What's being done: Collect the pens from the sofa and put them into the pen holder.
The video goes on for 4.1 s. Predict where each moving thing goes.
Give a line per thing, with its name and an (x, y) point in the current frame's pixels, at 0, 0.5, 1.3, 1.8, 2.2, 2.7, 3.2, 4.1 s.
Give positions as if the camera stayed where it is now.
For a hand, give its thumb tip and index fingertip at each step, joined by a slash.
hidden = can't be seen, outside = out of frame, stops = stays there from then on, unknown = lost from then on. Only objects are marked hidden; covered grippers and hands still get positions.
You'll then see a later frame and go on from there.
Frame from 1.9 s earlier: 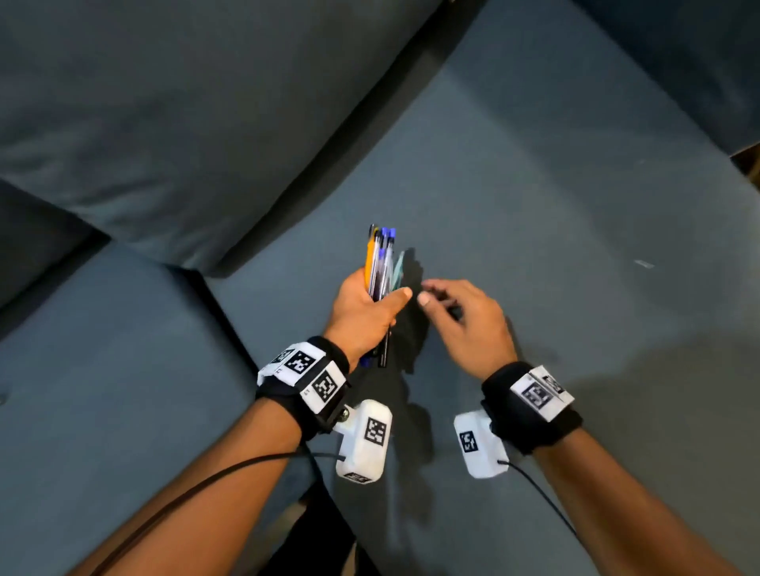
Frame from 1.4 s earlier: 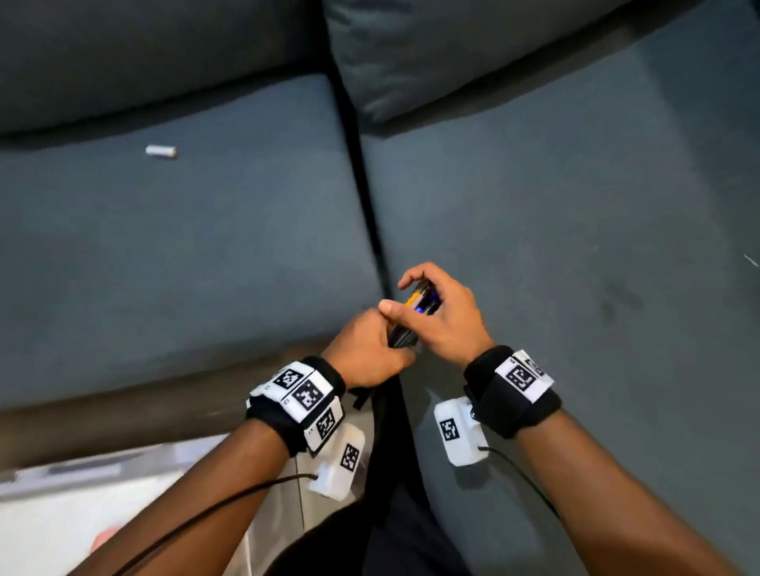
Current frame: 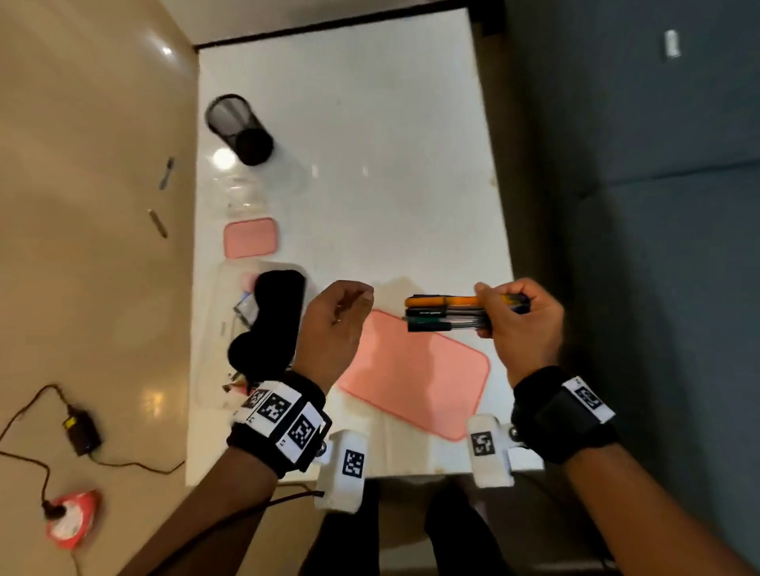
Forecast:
bunch of assorted pens: (465, 312) (310, 141) (245, 107) (240, 113) (240, 113) (240, 113) (240, 113) hidden
left hand: (370, 299)/(377, 297) (209, 232)/(209, 224) (225, 273)/(222, 233) (225, 279)/(223, 235) (231, 281)/(221, 237) (214, 416)/(219, 377) (201, 427)/(210, 392) outside
right hand: (480, 287)/(492, 304) (300, 108)/(313, 120) (219, 79)/(232, 79) (236, 78)/(257, 83) (328, 208)/(338, 213) (370, 384)/(373, 391) (237, 472)/(243, 476) (47, 315)/(50, 317)

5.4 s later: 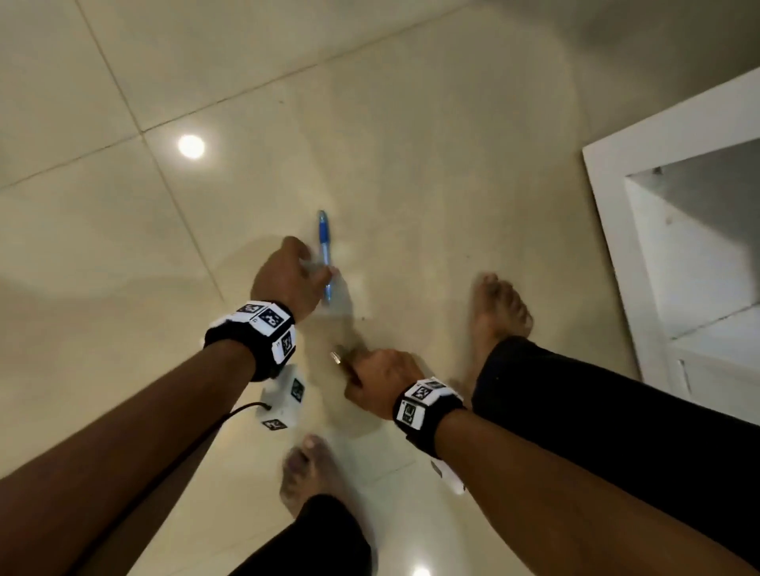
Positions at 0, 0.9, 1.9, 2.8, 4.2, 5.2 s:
blue pen: (325, 254) outside outside outside hidden hidden
brown pen with silver tip: (351, 374) outside outside outside hidden hidden
left hand: (331, 270)/(305, 263) outside outside outside unknown
right hand: (349, 384)/(354, 368) outside outside outside unknown

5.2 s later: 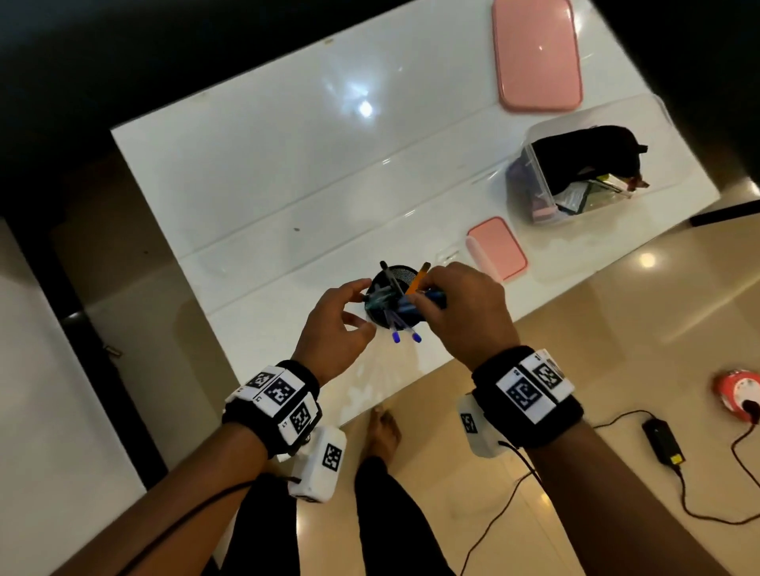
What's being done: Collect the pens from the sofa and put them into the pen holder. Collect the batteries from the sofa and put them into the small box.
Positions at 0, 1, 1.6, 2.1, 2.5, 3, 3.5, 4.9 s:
gold and black battery: (113, 350) (113, 350) (113, 350) (113, 350) (131, 337) (35, 255) outside hidden
left hand: (371, 323)/(369, 279) (207, 388)/(214, 375) (52, 389)/(57, 385) (138, 339)/(119, 343) (134, 342)/(131, 342) (38, 262)/(39, 249) outside outside
right hand: (414, 291)/(421, 290) (182, 350)/(182, 344) (93, 376)/(98, 380) (141, 294)/(145, 298) (148, 298)/(150, 302) (76, 245)/(77, 250) outside outside

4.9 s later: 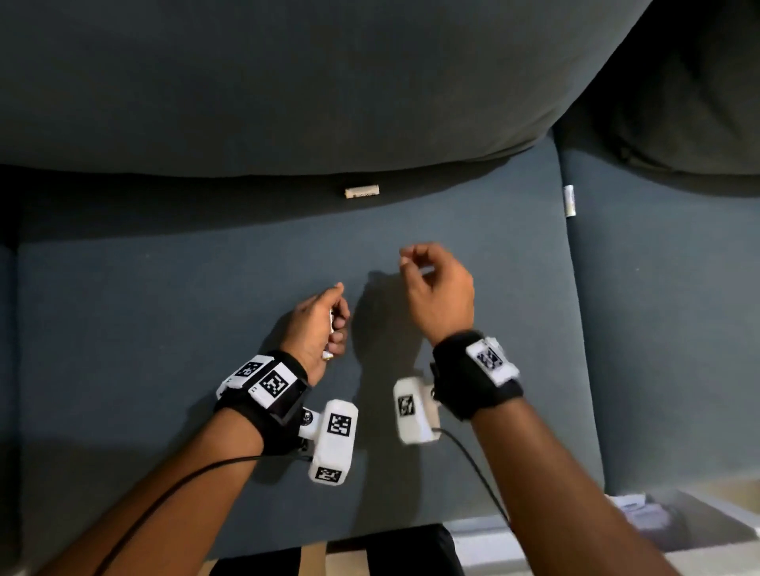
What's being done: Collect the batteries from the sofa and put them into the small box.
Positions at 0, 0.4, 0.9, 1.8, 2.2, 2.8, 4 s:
white battery: (329, 338) (283, 333) hidden hidden hidden hidden hidden
white battery: (362, 191) (361, 215) hidden hidden hidden hidden hidden
white battery: (570, 201) (570, 201) (570, 201) (557, 272) hidden hidden hidden
left hand: (342, 287)/(344, 311) (308, 290)/(310, 291) (363, 268)/(359, 283) (604, 217)/(619, 243) (697, 263)/(695, 280) (719, 253)/(715, 277) (305, 448)/(278, 462)
right hand: (406, 262)/(404, 255) (363, 223)/(358, 208) (455, 272)/(454, 262) (645, 242)/(635, 227) outside outside (406, 413)/(454, 389)

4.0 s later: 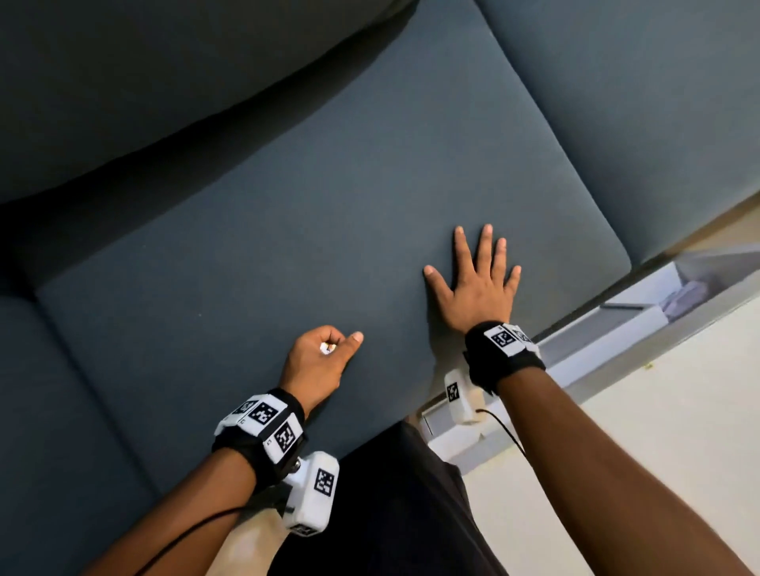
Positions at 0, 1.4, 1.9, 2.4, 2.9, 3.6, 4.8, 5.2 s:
left hand: (358, 333)/(342, 354) outside outside outside outside outside outside outside
right hand: (429, 269)/(461, 232) outside outside outside outside outside outside outside

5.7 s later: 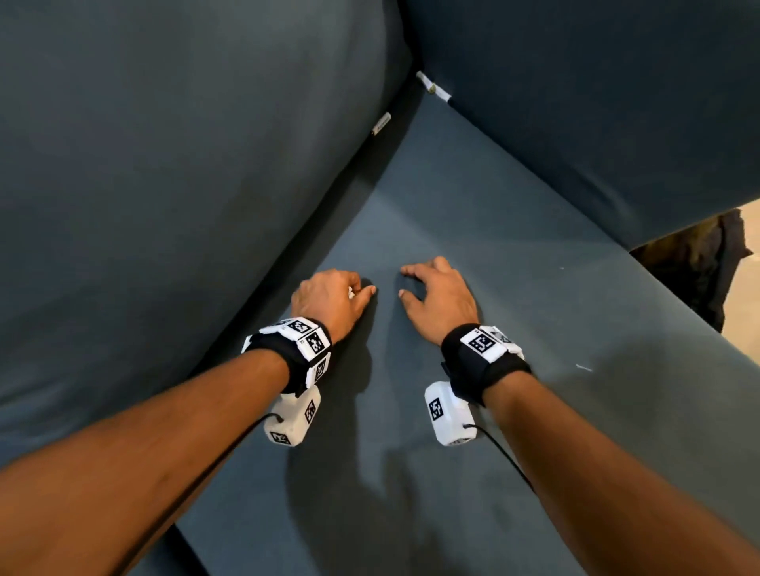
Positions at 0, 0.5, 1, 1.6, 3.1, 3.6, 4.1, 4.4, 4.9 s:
white battery: (441, 94) (441, 94) (441, 94) hidden hidden (453, 117) hidden hidden hidden
white battery: (425, 81) (425, 81) (425, 81) hidden hidden hidden (443, 97) (445, 163) (436, 275)
left hand: (376, 287)/(357, 296) (391, 251)/(365, 267) (392, 243)/(363, 265) (394, 239)/(364, 259) (400, 241)/(361, 260) (400, 242)/(363, 259) (400, 247)/(363, 260) (401, 246)/(362, 260) (397, 252)/(367, 276)
right hand: (403, 295)/(402, 275) (370, 159)/(388, 126) (413, 122)/(411, 107) (425, 91)/(435, 76) unknown

